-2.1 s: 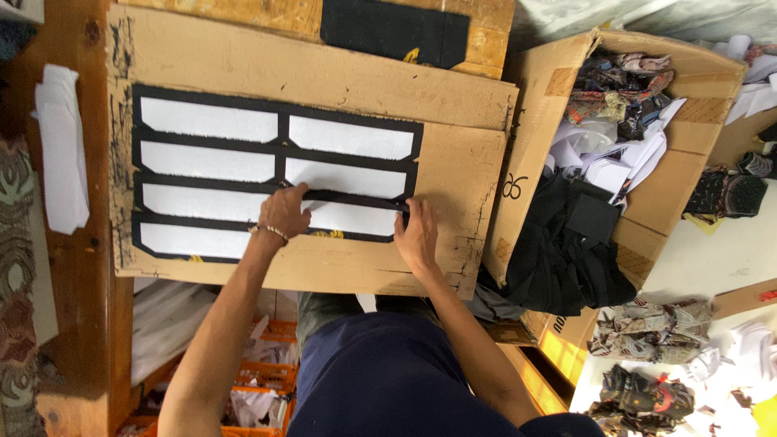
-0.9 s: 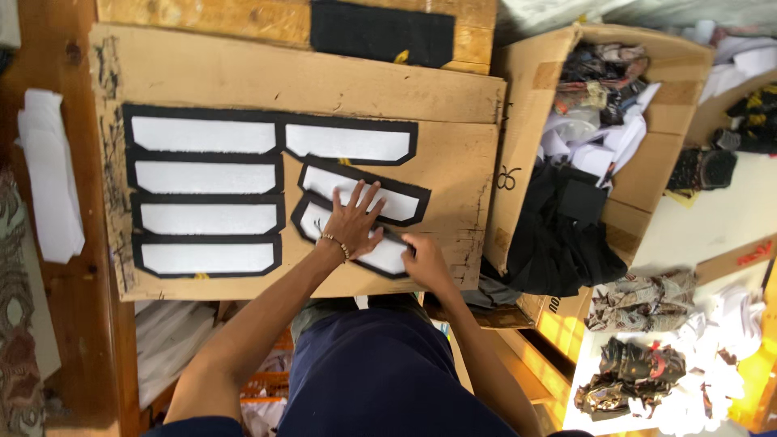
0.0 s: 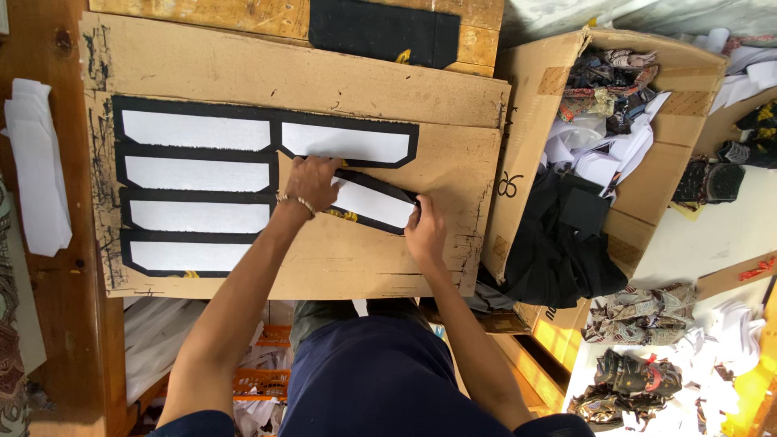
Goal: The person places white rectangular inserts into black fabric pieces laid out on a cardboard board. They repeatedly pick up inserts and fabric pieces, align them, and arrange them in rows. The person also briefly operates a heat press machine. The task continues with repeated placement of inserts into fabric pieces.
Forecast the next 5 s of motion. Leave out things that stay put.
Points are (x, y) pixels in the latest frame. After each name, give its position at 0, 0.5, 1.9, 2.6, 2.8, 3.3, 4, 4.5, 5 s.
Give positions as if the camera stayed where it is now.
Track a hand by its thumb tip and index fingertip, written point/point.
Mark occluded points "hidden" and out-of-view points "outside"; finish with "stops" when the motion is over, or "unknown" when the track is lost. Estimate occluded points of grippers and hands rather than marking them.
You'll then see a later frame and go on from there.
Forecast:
stack of black fabric pieces with white inserts: (368, 203) (358, 202) (348, 128) (245, 262) (202, 286) (198, 258) (175, 269) (172, 247) (188, 219)
left hand: (340, 188)/(338, 165) (343, 198)/(349, 179) (297, 120)/(290, 103) (203, 230)/(254, 213) (147, 297)/(167, 268) (151, 263)/(128, 239) (189, 292)/(190, 308) (136, 257)/(124, 238) (152, 228)/(113, 222)
right hand: (417, 208)/(419, 196) (407, 211)/(413, 203) (379, 127)/(411, 109) (279, 264)/(281, 237) (251, 271)/(257, 261) (247, 258)/(263, 235) (227, 275)/(232, 266) (230, 243)/(227, 224) (240, 217)/(246, 195)

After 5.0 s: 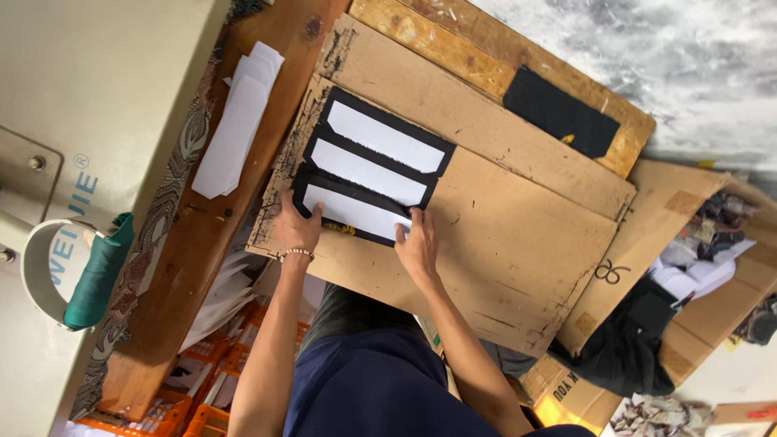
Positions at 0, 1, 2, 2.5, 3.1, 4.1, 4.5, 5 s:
stack of black fabric pieces with white inserts: (353, 211) (384, 181) (375, 182) (387, 167) (384, 163) (434, 55) (417, 41) (417, 41)
left hand: (321, 207)/(287, 188) (341, 166)/(311, 141) (350, 160)/(333, 138) (363, 145)/(325, 127) (363, 140)/(326, 113) (386, 17)/outside (378, 6)/outside (323, 192)/(278, 167)
right hand: (397, 227)/(411, 211) (421, 183)/(433, 161) (424, 184)/(429, 156) (433, 161)/(450, 142) (428, 174)/(436, 162) (482, 57)/(507, 38) (489, 64)/(515, 36) (516, 210)/(551, 185)

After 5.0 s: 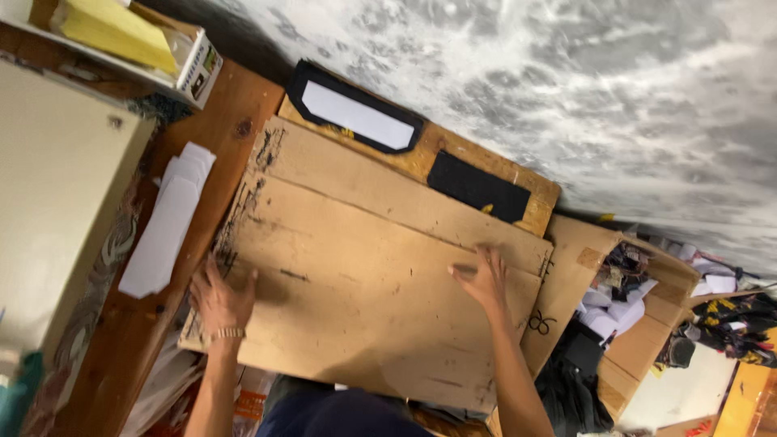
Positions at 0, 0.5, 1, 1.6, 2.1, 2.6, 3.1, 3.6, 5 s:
brown cardboard board: (362, 297) (377, 304) (385, 269) (377, 257) (367, 233) stops
heat press lid with green-grip handle: (43, 243) (43, 243) (43, 243) (43, 243) outside outside outside outside outside
left hand: (256, 274)/(207, 253) (355, 207)/(338, 167) (381, 184)/(356, 154) (356, 255)/(337, 231) outside (35, 299)/(19, 303) outside outside outside
right hand: (448, 270)/(476, 244) (462, 231)/(486, 216) (471, 225)/(488, 216) (453, 250)/(475, 223) (94, 385)/(37, 378) outside outside unknown

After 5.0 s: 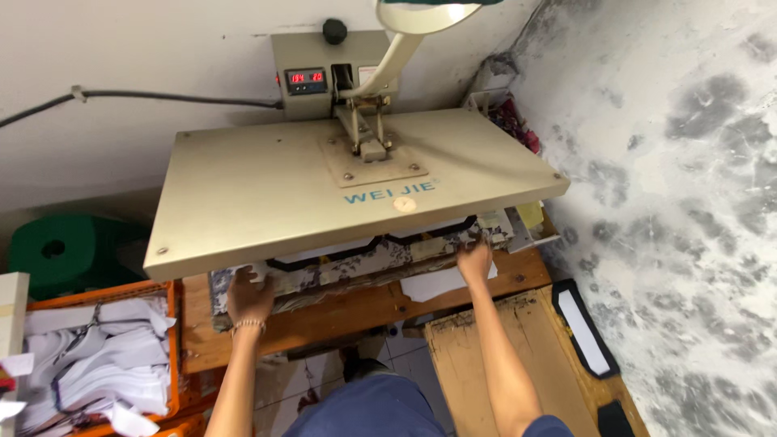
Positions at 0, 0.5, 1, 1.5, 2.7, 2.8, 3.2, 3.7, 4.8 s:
black patterned piece with white insert: (432, 231) (474, 265) (526, 308) (593, 363) outside outside outside outside outside
black patterned piece with white insert: (322, 254) (327, 266) (332, 281) (338, 297) outside outside outside outside outside
left hand: (271, 273)/(250, 267) (272, 250)/(261, 259) (273, 249)/(267, 260) (314, 333)/(307, 322) outside outside outside outside outside
right hand: (462, 244)/(471, 236) (456, 206)/(478, 195) (471, 205)/(479, 205) (632, 405)/(643, 401) outside outside outside outside outside

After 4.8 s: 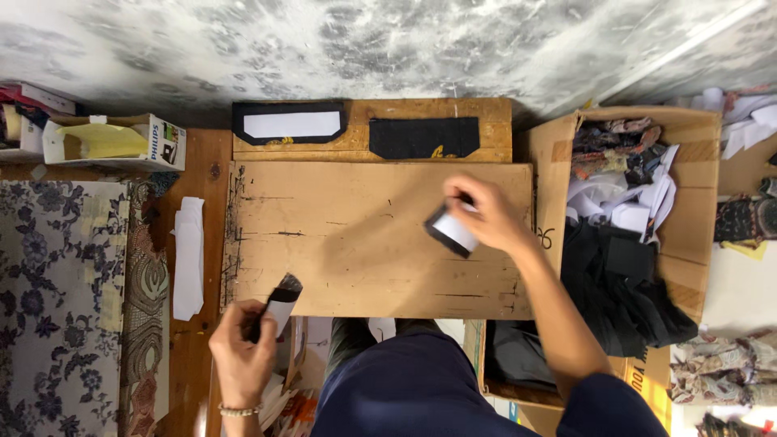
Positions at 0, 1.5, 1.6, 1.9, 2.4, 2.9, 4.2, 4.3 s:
black patterned piece with white insert: (454, 228) (430, 232) (430, 232) (430, 232) (434, 230) (431, 233) hidden hidden
black patterned piece with white insert: (278, 310) (388, 277) (397, 268) (420, 259) (430, 237) (430, 239) hidden hidden
left hand: (266, 314)/(266, 310) (369, 256)/(376, 249) (362, 246)/(367, 239) (375, 229)/(370, 227) (387, 215)/(380, 210) (388, 221)/(384, 212) (301, 187)/(285, 178) (340, 239)/(335, 231)
right hand: (454, 206)/(457, 202) (422, 291)/(420, 274) (427, 288)/(427, 278) (454, 265)/(456, 260) (471, 248)/(478, 234) (472, 245)/(476, 241) (375, 142)/(392, 129) (363, 157)/(384, 139)

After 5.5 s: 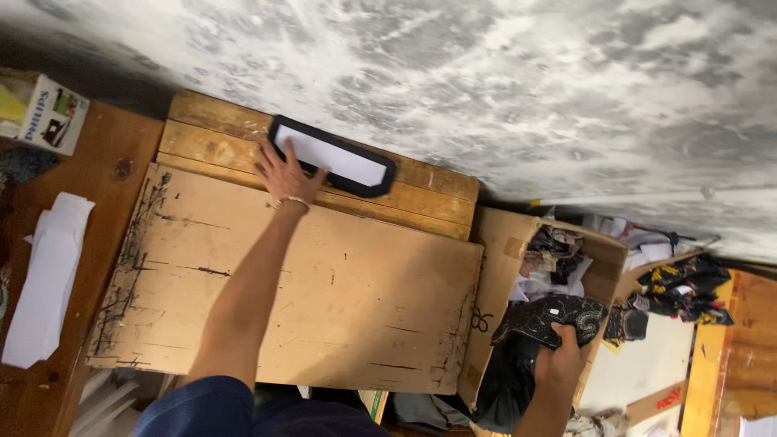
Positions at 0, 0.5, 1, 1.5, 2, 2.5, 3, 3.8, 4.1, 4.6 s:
stack of black fabric pieces with white inserts: (331, 157) (400, 186) (416, 185) stops
stack of plain black fabric pieces: (549, 319) (487, 296) (333, 192) (213, 158) (249, 150) (262, 151) stops
single black fabric piece: hidden hidden hidden hidden hidden (251, 150) (262, 144) (209, 237) (229, 221) (231, 212)
left hand: (328, 170)/(284, 135) (389, 207)/(358, 181) (227, 316)/(179, 291) (208, 326)/(160, 289) (202, 333)/(165, 288) (192, 325)/(167, 288) (185, 260)/(158, 223) (159, 207)/(162, 199) (172, 211)/(162, 203) (163, 197)/(145, 183)
right hand: (556, 326)/(576, 310) (504, 307)/(518, 290) (328, 183)/(332, 178) (160, 183)/(181, 161) (173, 149)/(204, 138) (195, 144)/(203, 136) (259, 148)/(256, 147) (261, 260)/(267, 253) (281, 228)/(288, 230) (300, 223)/(307, 230)

